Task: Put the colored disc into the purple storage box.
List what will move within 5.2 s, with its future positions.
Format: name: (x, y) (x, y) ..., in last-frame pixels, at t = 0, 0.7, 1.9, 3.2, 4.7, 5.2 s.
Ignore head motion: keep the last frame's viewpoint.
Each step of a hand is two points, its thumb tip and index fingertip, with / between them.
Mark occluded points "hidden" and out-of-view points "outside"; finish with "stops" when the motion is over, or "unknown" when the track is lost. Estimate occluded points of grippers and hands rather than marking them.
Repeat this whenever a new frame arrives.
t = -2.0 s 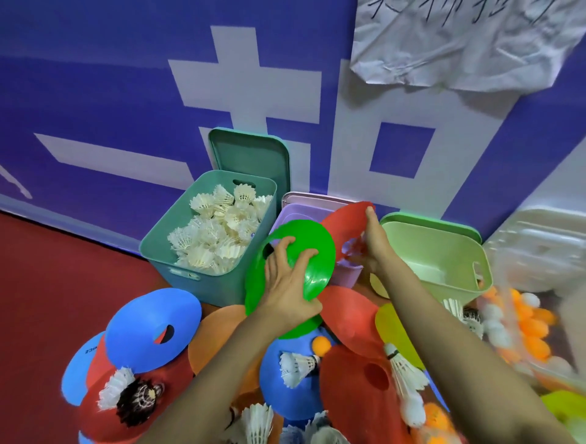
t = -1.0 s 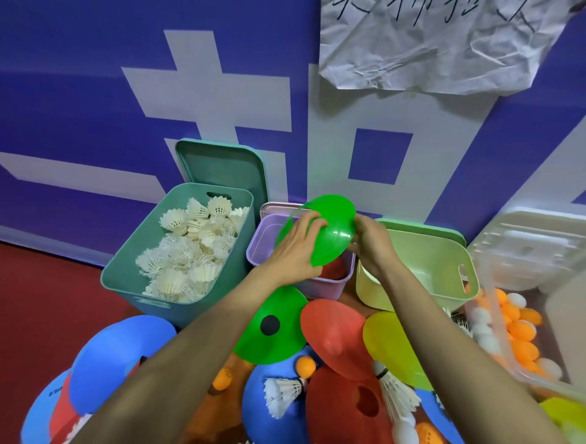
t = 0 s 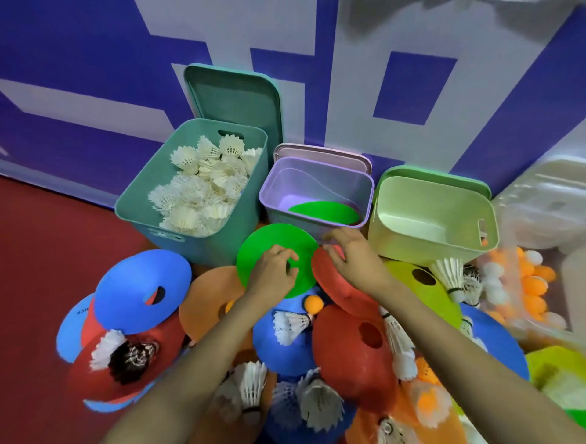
white shuttlecock: (290, 326) (274, 312) (252, 192) (198, 161) hidden hidden
white shuttlecock: (252, 386) (252, 386) (222, 214) (176, 193) hidden hidden
left hand: (294, 267)/(295, 257) (230, 321)/(236, 311) (214, 208)/(212, 214) (144, 203)/(155, 201) (236, 280)/(243, 269) (196, 366)/(208, 346)
right hand: (327, 248)/(325, 242) (299, 319)/(288, 313) (267, 209)/(264, 203) (205, 148)/(207, 154) (254, 272)/(252, 269) (242, 385)/(236, 364)

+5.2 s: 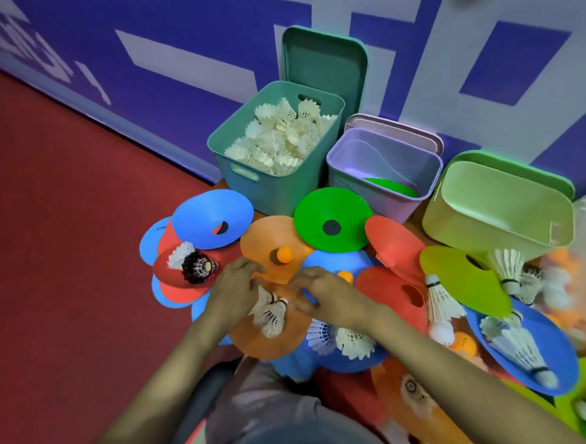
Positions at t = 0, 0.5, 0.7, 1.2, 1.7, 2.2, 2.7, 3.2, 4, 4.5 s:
white shuttlecock: (260, 300) (256, 300) (261, 287) (277, 203) (264, 125) (259, 131) (264, 144) hidden hidden hidden
white shuttlecock: (274, 318) (277, 310) (288, 293) (321, 185) (312, 108) (291, 131) (288, 135) hidden hidden hidden
left hand: (253, 281)/(264, 269) (237, 285)/(246, 280) (242, 274)/(247, 272) (260, 191)/(261, 195) (248, 125)/(263, 124) (235, 126)/(249, 126) (244, 136)/(259, 137) (259, 150)/(263, 154) (222, 207)/(226, 201) (215, 266)/(205, 258)
right hand: (291, 301)/(287, 286) (282, 287)/(276, 282) (295, 272)/(285, 266) (332, 172)/(332, 172) (331, 104)/(319, 96) (303, 125)/(299, 124) (291, 134)/(291, 130) (288, 147)/(286, 143) (258, 207)/(256, 204) (253, 252)/(249, 235)

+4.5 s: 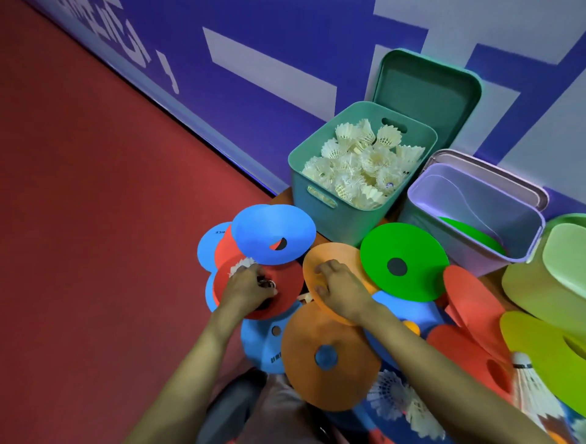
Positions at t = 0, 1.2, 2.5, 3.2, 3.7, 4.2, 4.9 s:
white shuttlecock: (242, 268) (370, 167) (339, 154) (334, 152) stops
black shuttlecock: (266, 288) (410, 172) (392, 136) (399, 133) stops
orange ping-pong ball: (343, 287) (343, 287) (343, 287) (343, 287) (349, 287) (354, 286) outside
orange ping-pong ball: (411, 329) (411, 329) (411, 329) (411, 329) (403, 324) (395, 319) outside
left hand: (277, 290)/(266, 278) (370, 161)/(376, 153) (347, 161)/(341, 156) (380, 171)/(380, 167) unknown
right hand: (318, 283)/(314, 263) (405, 193)/(410, 171) (384, 139)/(395, 147) (409, 167)/(406, 167) unknown

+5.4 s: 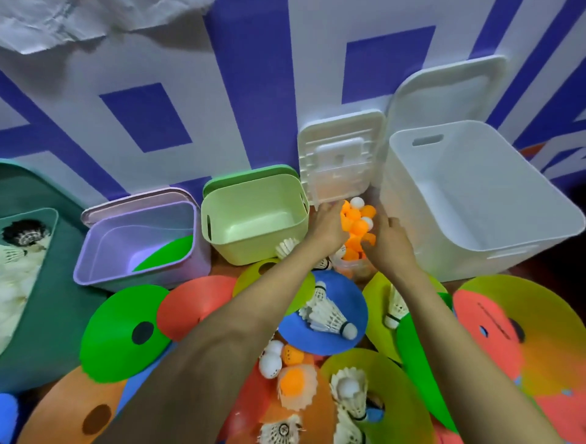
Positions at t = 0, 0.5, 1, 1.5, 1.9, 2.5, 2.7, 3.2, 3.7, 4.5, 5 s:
white shuttlecock: (260, 333) (260, 333) (261, 334) (240, 323) (154, 291) outside outside outside hidden hidden hidden
white shuttlecock: (330, 319) (330, 319) (323, 318) (303, 309) (186, 279) outside outside (27, 261) (12, 267) hidden hidden
left hand: (348, 234)/(346, 208) (288, 295)/(290, 279) (253, 326)/(259, 317) (229, 336)/(234, 311) (163, 307)/(145, 275) outside outside outside outside (223, 336)/(227, 316) (274, 378)/(278, 345)
right hand: (368, 240)/(377, 215) (332, 292)/(334, 277) (340, 324)/(328, 294) (315, 315)/(304, 282) (190, 301)/(177, 248) outside outside/(1, 246) (27, 277)/(37, 249) outside/(26, 266) (270, 326)/(273, 312) (292, 352)/(289, 328)

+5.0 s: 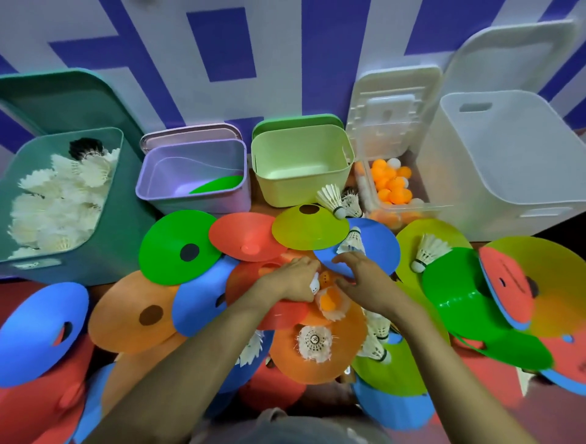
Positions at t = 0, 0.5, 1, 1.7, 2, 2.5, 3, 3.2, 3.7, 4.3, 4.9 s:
white ping-pong ball: (314, 287) (306, 279) (272, 262) (347, 197) (399, 164) (399, 161) hidden hidden hidden hidden hidden
white ping-pong ball: (315, 276) hidden hidden (402, 170) (396, 182) (388, 199) stops
orange ping-pong ball: (327, 278) (327, 278) (327, 278) (327, 278) (327, 278) (327, 278) (327, 278) (296, 255) (302, 263) (309, 272) (281, 250)
orange ping-pong ball: (330, 300) (330, 300) (330, 300) (330, 300) (330, 300) (330, 300) (330, 300) (330, 300) (330, 300) (330, 300) (318, 277)
white shuttlecock: (333, 304) (333, 304) (333, 304) (333, 304) (333, 304) (333, 304) (333, 304) (333, 304) (325, 287) (322, 295) (315, 278)
left hand: (312, 296)/(315, 272) (295, 271)/(300, 268) (279, 271)/(277, 244) (353, 203)/(352, 186) (399, 175)/(395, 149) (328, 213)/(325, 204) (293, 258)/(279, 253) (296, 257)/(288, 248) (302, 266)/(282, 243) (303, 273)/(303, 260) (283, 258)/(288, 249)
right hand: (334, 272)/(331, 255) (320, 269)/(316, 263) (297, 268)/(292, 261) (400, 172)/(406, 159) (407, 190)/(415, 177) (373, 206)/(374, 196) (320, 262)/(321, 259) (326, 270)/(328, 265) (325, 273)/(324, 267) (329, 279)/(327, 269) (318, 282)/(312, 273)

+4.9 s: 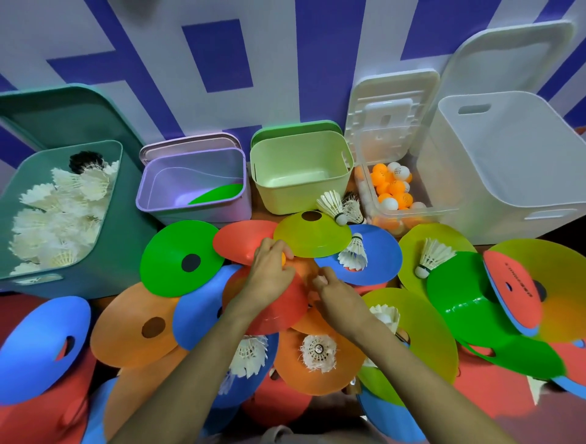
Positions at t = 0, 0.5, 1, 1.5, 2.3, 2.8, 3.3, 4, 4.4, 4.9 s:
orange ping-pong ball: (282, 259) hidden hidden hidden (398, 169) hidden hidden hidden hidden hidden
orange ping-pong ball: (316, 283) (309, 264) (311, 268) (358, 233) (411, 191) hidden hidden hidden hidden hidden
white shuttlecock: (318, 287) (307, 264) (301, 259) (310, 261) (307, 276) (307, 276) (303, 276) (191, 230) (22, 247) (24, 217)
white shuttlecock: (353, 254) (353, 254) (353, 254) (353, 254) (353, 254) (353, 254) (347, 258) (215, 200) (79, 201) (70, 192)
left hand: (285, 267)/(289, 257) (308, 291)/(301, 264) (281, 243)/(282, 236) (312, 280)/(290, 257) (397, 177)/(392, 155) (344, 212)/(344, 194) (295, 261)/(288, 260) (170, 216)/(177, 216) (1, 248)/(10, 244) (8, 207)/(20, 203)
right hand: (321, 291)/(315, 282) (320, 251)/(312, 252) (309, 232)/(290, 245) (339, 219)/(346, 233) (417, 194)/(417, 184) (376, 213)/(374, 205) (355, 252)/(349, 243) (234, 191)/(220, 181) (103, 188)/(85, 180) (87, 196)/(80, 194)

